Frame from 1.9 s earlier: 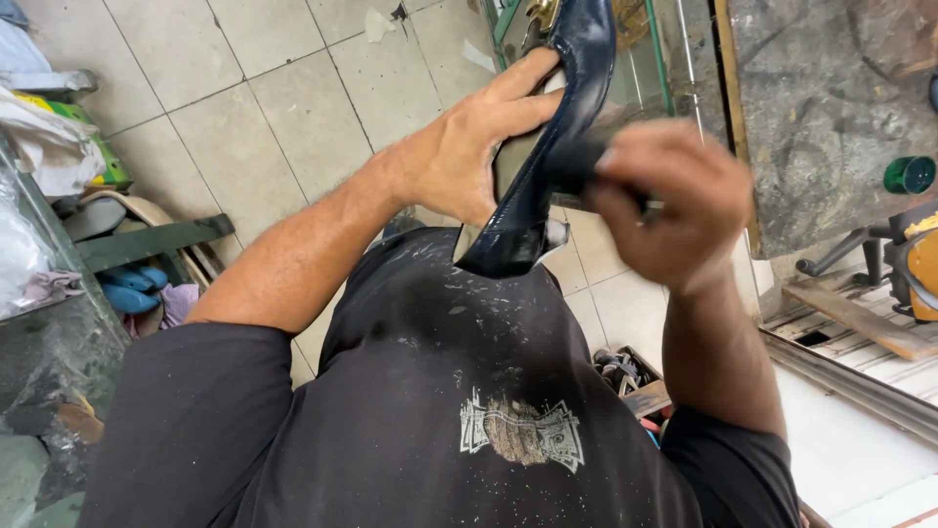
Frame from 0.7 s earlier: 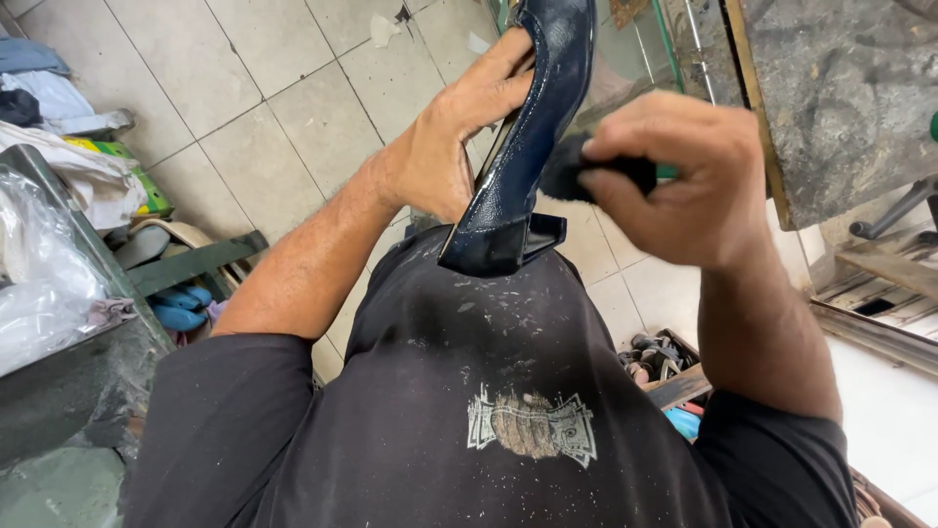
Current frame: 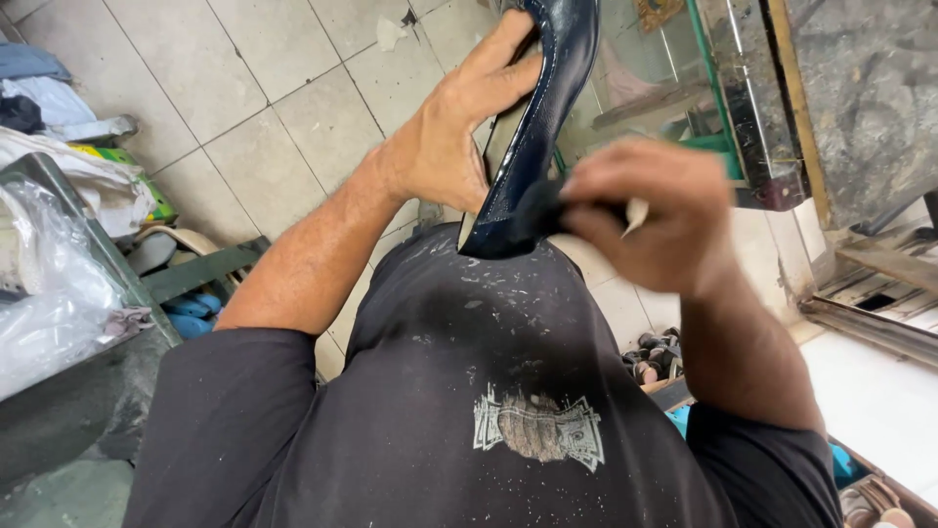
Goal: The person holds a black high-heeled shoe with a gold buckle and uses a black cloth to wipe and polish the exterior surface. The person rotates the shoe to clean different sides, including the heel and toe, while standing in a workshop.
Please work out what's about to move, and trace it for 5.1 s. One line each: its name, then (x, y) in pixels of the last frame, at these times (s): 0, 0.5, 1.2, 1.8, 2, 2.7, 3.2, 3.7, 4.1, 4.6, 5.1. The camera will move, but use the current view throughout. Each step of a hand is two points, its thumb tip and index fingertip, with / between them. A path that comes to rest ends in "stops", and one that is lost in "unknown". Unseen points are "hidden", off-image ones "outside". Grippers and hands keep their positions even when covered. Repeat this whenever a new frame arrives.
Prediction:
black high-heeled shoe with gold buckle: (531, 125) (478, 114) (553, 184) (642, 230) (647, 238) (657, 219) (694, 197) (669, 212) (680, 196) (663, 177) (609, 194)
black sponge-like polishing cloth: (548, 208) (535, 124) (667, 102) (840, 152) (849, 135) (810, 165) (724, 232) (792, 145) (722, 246) (693, 239) (668, 233)
left hand: (555, 184)/(565, 57) (485, 205)/(531, 88) (483, 240)/(563, 191) (574, 281)/(655, 245) (579, 299)/(660, 260) (604, 258)/(650, 247) (649, 289)/(715, 198) (610, 293)/(691, 215) (644, 295)/(727, 191) (674, 251)/(711, 137) (608, 257)/(629, 124)
right hand: (586, 186)/(580, 180) (557, 128)/(553, 126) (699, 104)/(702, 102) (866, 166)/(871, 165) (873, 165)/(873, 159) (855, 180)/(868, 161) (778, 218)/(768, 247) (825, 165)/(799, 171) (755, 229)/(751, 227) (685, 295)/(680, 307) (696, 233)/(691, 241)

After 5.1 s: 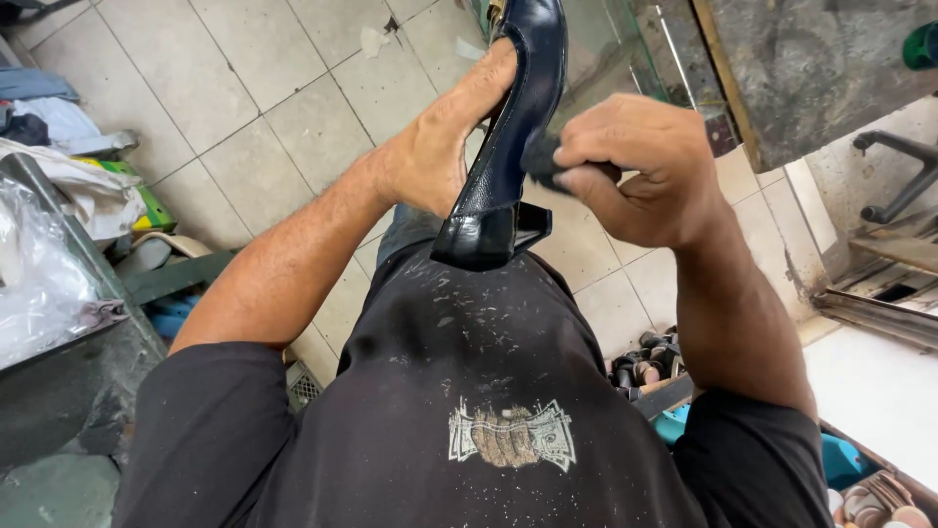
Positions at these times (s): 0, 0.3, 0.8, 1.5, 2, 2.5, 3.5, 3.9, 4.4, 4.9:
black high-heeled shoe with gold buckle: (509, 139) (506, 146) (496, 155) (520, 113) (516, 95) (503, 106) (487, 94) (483, 99) (474, 105) (486, 91)
black sponge-like polishing cloth: (547, 161) (594, 64) (530, 176) (526, 183) (574, 150) (552, 179) (551, 141) (534, 137) (535, 127) (589, 95)
left hand: (522, 210)/(513, 59) (518, 231)/(511, 73) (498, 206)/(508, 80) (553, 181)/(537, 41) (560, 152)/outside (532, 170)/(484, 31) (495, 87)/(490, 90) (485, 84)/(481, 93) (472, 93)/(474, 112) (501, 105)/(496, 63)
right hand: (574, 158)/(572, 169) (619, 70)/(607, 73) (569, 156)/(561, 152) (542, 175)/(534, 182) (594, 159)/(591, 149) (574, 196)/(569, 199) (561, 152)/(565, 151) (543, 136)/(550, 131) (548, 129)/(556, 115) (615, 88)/(606, 60)

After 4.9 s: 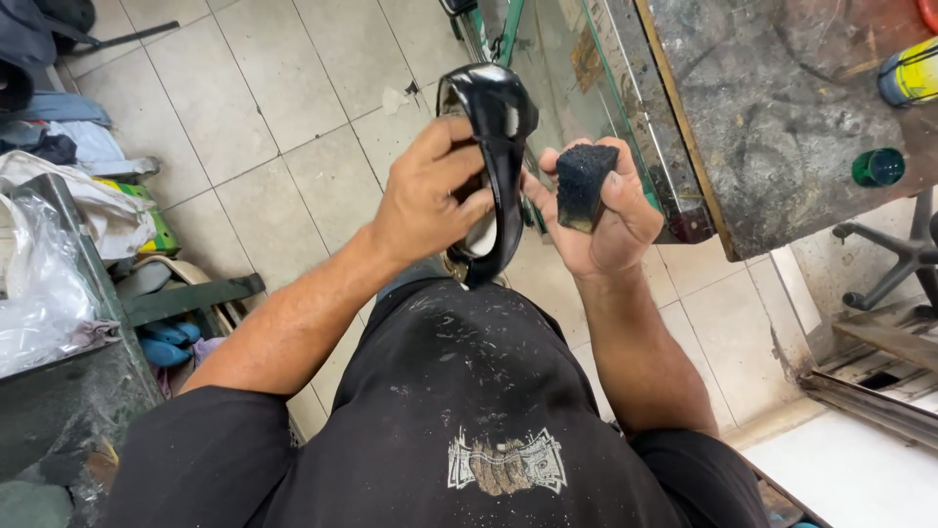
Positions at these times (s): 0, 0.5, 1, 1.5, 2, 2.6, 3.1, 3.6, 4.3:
black high-heeled shoe with gold buckle: (495, 173) (476, 204) (471, 224) (455, 220) (444, 188) (468, 216) (568, 191) (711, 178) (715, 159)
black sponge-like polishing cloth: (583, 185) (580, 117) (505, 152) (484, 203) (450, 244) (471, 282) (614, 280) (771, 313) (846, 191)
left hand: (508, 186)/(506, 152) (484, 263)/(501, 143) (483, 293)/(505, 157) (463, 277)/(486, 162) (430, 211)/(427, 127) (472, 181)/(471, 122) (584, 158)/(555, 130) (745, 159)/(754, 112) (742, 50)/(747, 76)
right hand: (606, 181)/(599, 158) (605, 115)/(603, 103) (539, 155)/(549, 184) (508, 192)/(504, 197) (468, 249)/(475, 276) (493, 288)/(484, 303) (629, 284)/(637, 281) (783, 317)/(807, 307) (877, 198)/(900, 180)

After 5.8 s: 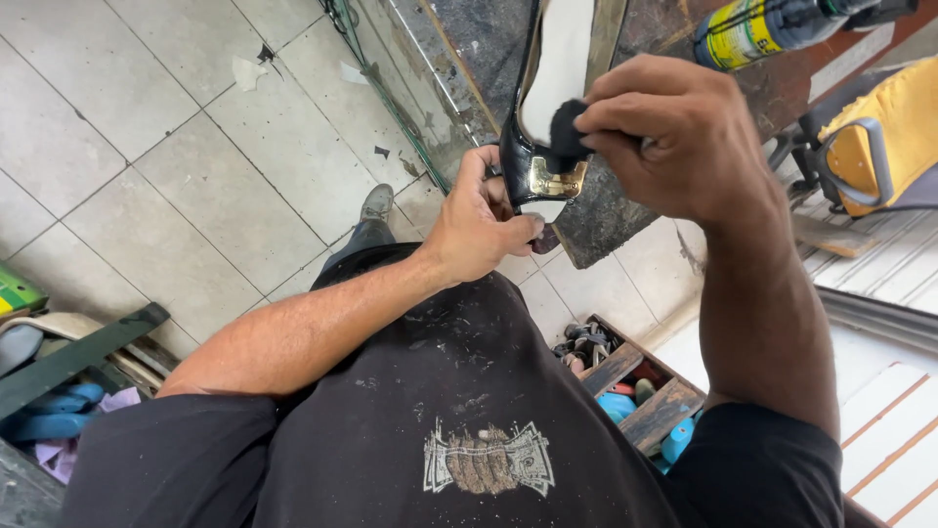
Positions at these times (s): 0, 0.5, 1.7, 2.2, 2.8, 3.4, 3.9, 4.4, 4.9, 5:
black high-heeled shoe with gold buckle: (554, 95) (556, 92) (560, 97) (557, 95) (553, 96) (530, 101) (540, 101) (537, 106) (554, 98) (555, 94)
black sponge-like polishing cloth: (572, 129) (582, 146) (599, 126) (615, 139) (566, 150) (562, 160) (572, 177) (566, 166) (605, 150) (597, 138)
right hand: (574, 123)/(580, 128) (611, 132)/(580, 137) (621, 124)/(604, 149) (643, 126)/(625, 147) (612, 120)/(578, 141) (579, 137)/(542, 165) (605, 146)/(551, 174) (575, 149)/(538, 173) (621, 127)/(576, 153) (623, 114)/(570, 134)

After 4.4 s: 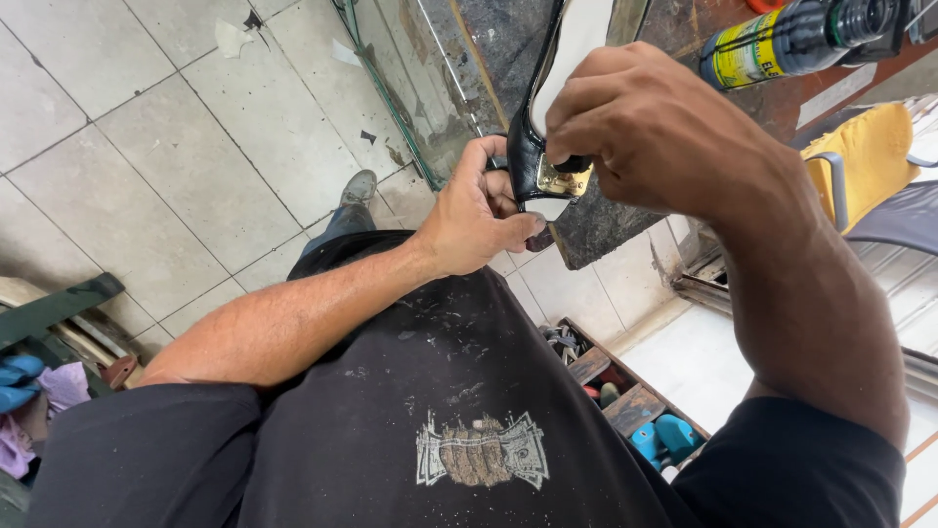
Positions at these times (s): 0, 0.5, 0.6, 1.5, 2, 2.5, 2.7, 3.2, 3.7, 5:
black high-heeled shoe with gold buckle: (545, 100) (563, 94) (564, 90) (572, 92) (567, 140) (561, 145) (554, 148) (557, 144) (561, 147) (587, 138)
black sponge-like polishing cloth: (575, 163) (613, 150) (608, 137) (693, 159) (650, 311) (619, 135) (587, 132) (603, 120) (653, 131) (634, 229)
left hand: (540, 222)/(520, 155) (541, 223)/(521, 155) (540, 222)/(520, 155) (510, 186)/(492, 117) (734, 128)/(690, 99) (766, 4)/(667, 99) outside/(683, 101) outside/(646, 115) (784, 30)/(671, 69) (573, 253)/(638, 97)
right hand: (585, 146)/(546, 167) (631, 128)/(584, 151) (635, 115)/(581, 131) (723, 161)/(700, 153) (660, 320)/(679, 312) (639, 145)/(622, 148) (621, 130)/(607, 135) (631, 117)/(607, 125) (672, 141)/(661, 138) (676, 219)/(666, 239)

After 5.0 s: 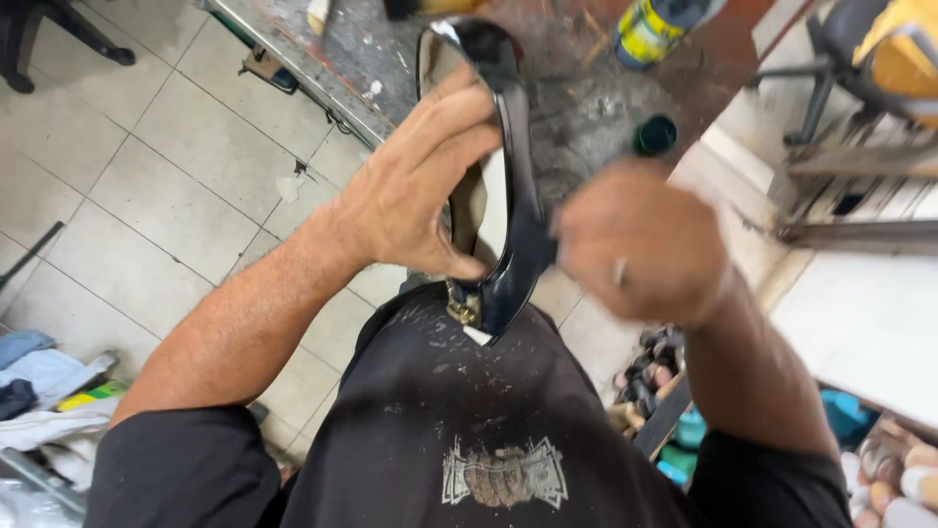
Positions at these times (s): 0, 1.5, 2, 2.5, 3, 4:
black high-heeled shoe with gold buckle: (495, 183) (215, 366) (133, 340) outside outside outside
black sponge-like polishing cloth: (545, 246) (249, 482) (178, 414) outside outside outside
left hand: (488, 287)/(504, 143) (217, 445)/(140, 399) (93, 363)/(88, 366) outside outside outside
right hand: (580, 225)/(574, 246) (265, 458)/(266, 468) (190, 405)/(174, 398) outside outside outside

